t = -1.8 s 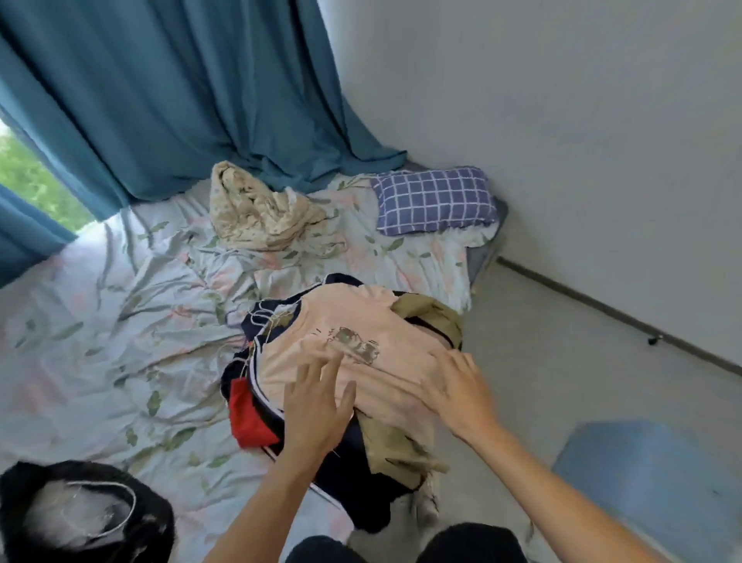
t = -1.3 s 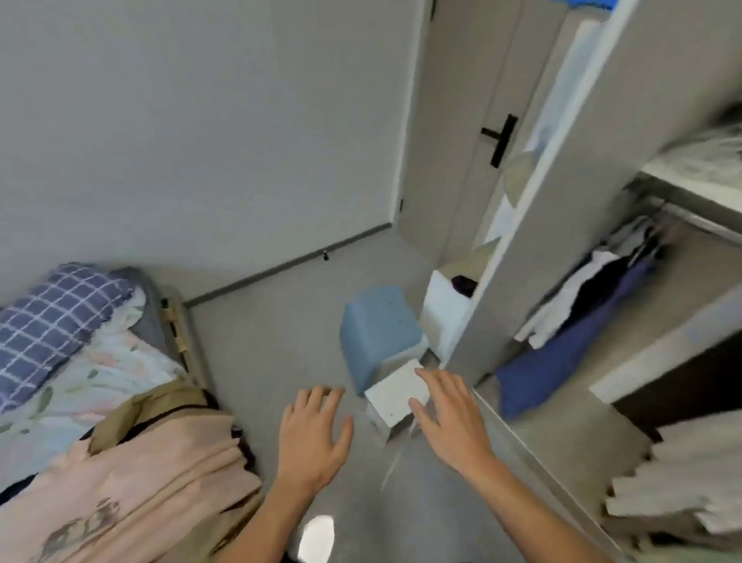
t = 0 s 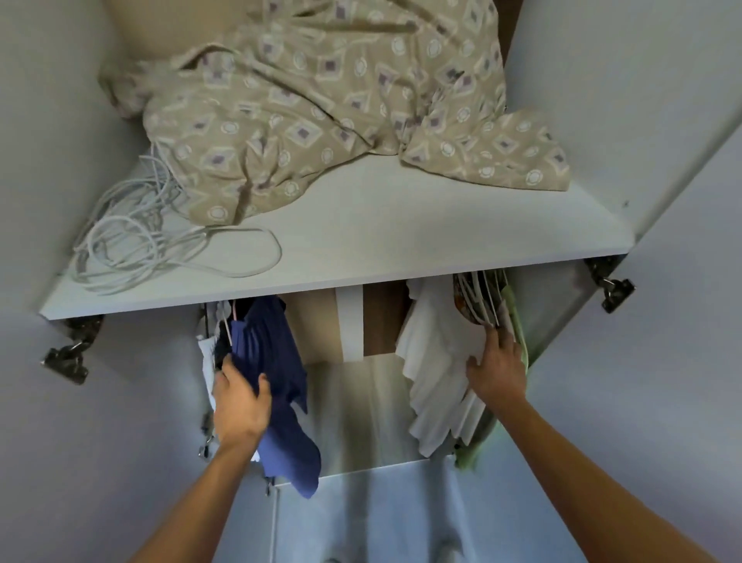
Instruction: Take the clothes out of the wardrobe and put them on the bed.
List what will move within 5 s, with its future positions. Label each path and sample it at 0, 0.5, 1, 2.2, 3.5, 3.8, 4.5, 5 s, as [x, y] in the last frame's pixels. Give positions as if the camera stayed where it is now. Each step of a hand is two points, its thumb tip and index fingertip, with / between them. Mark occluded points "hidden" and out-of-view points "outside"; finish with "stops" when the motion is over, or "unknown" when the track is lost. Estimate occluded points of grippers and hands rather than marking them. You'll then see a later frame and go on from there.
blue shirt on pink hanger: [276, 389] [279, 394] [338, 353] [328, 441] hidden hidden hidden hidden
white T-shirt on hanger: [441, 360] [434, 367] [399, 383] [366, 431] outside outside hidden outside
left hand: [263, 380]/[232, 363] [266, 377]/[265, 369] [352, 357]/[353, 351] [315, 445]/[314, 476] unknown
right hand: [473, 364]/[490, 331] [461, 336]/[468, 329] [414, 344]/[416, 339] [376, 426]/[387, 452] unknown

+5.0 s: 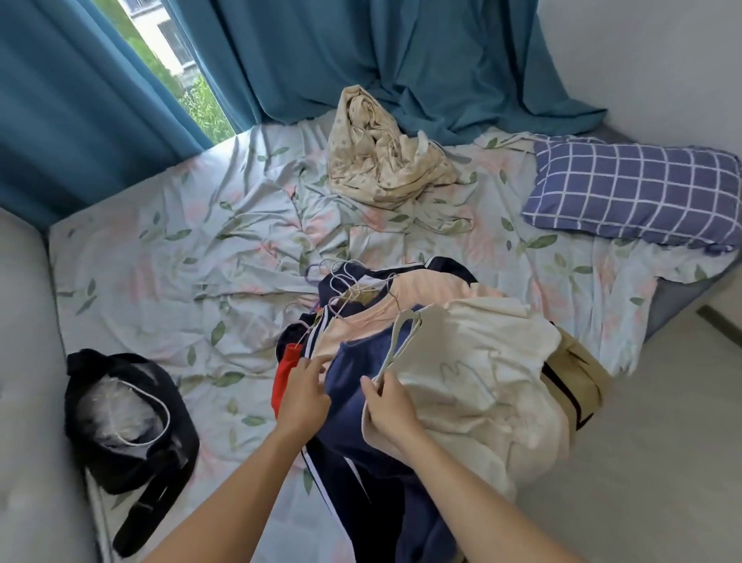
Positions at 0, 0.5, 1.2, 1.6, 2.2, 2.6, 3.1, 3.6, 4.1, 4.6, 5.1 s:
blue shirt on pink hanger: [351, 406] [408, 500] stops
white T-shirt on hanger: [475, 389] [462, 368] stops
left hand: [314, 389]/[329, 361] [326, 432]/[331, 385] unknown
right hand: [364, 379]/[373, 393] [407, 447]/[418, 413] unknown

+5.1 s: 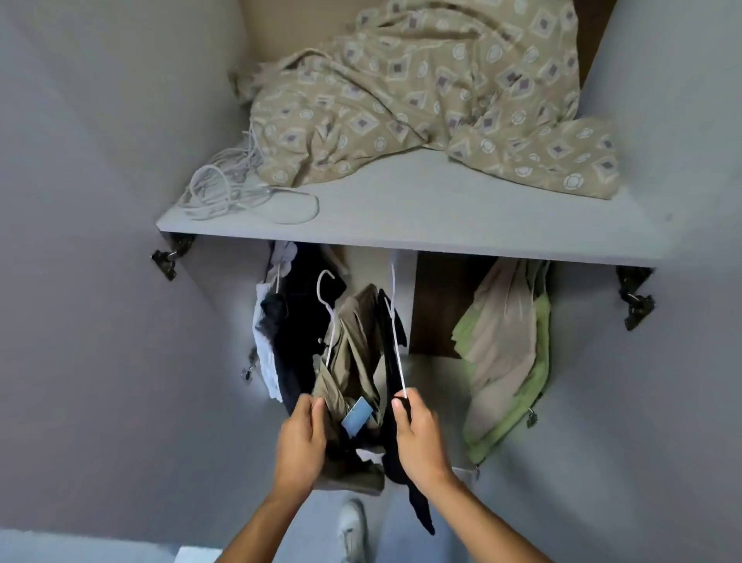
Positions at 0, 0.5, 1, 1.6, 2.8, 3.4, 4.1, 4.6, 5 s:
khaki jacket with blue tag: [348, 389] outside outside outside outside stops
black top on white hanger: [394, 400] outside outside outside outside stops
left hand: [320, 398]/[315, 423] outside outside unknown
right hand: [396, 399]/[394, 408] outside outside unknown

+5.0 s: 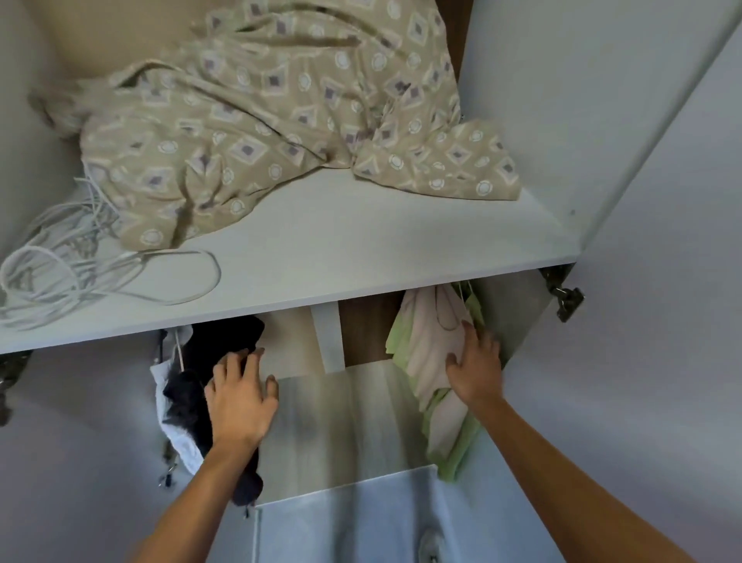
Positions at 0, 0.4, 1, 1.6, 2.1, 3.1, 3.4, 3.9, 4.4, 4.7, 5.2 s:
black trousers on hanger: [209, 371] [221, 411] [278, 404] [302, 408] [290, 438] outside outside hidden hidden hidden hidden
beige top on hanger: [438, 354] [432, 357] [365, 364] [347, 410] [338, 390] outside outside hidden hidden hidden hidden
left hand: [269, 383]/[258, 360] [198, 409]/[173, 404] [283, 384]/[265, 371] [286, 371]/[294, 359] [261, 424]/[271, 407] outside unknown
right hand: [450, 357]/[467, 327] [448, 347]/[462, 328] [359, 366]/[354, 348] [335, 338]/[342, 349] [319, 388]/[339, 408] outside outside unknown

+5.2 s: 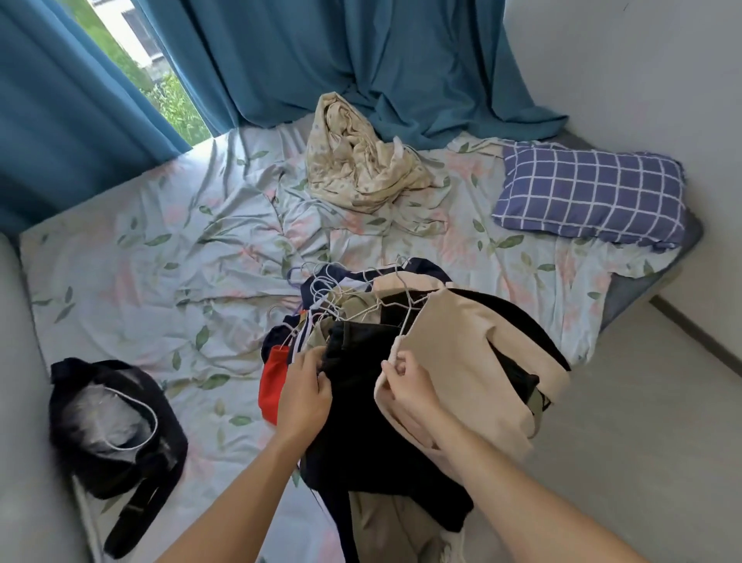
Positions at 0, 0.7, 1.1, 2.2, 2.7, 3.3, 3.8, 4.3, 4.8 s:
black trousers on hanger: [365, 430] [358, 545] stops
beige top on hanger: [464, 377] [453, 415] stops
left hand: [320, 378]/[328, 352] [412, 510]/[434, 445] unknown
right hand: [386, 362]/[391, 370] outside/[582, 534] unknown

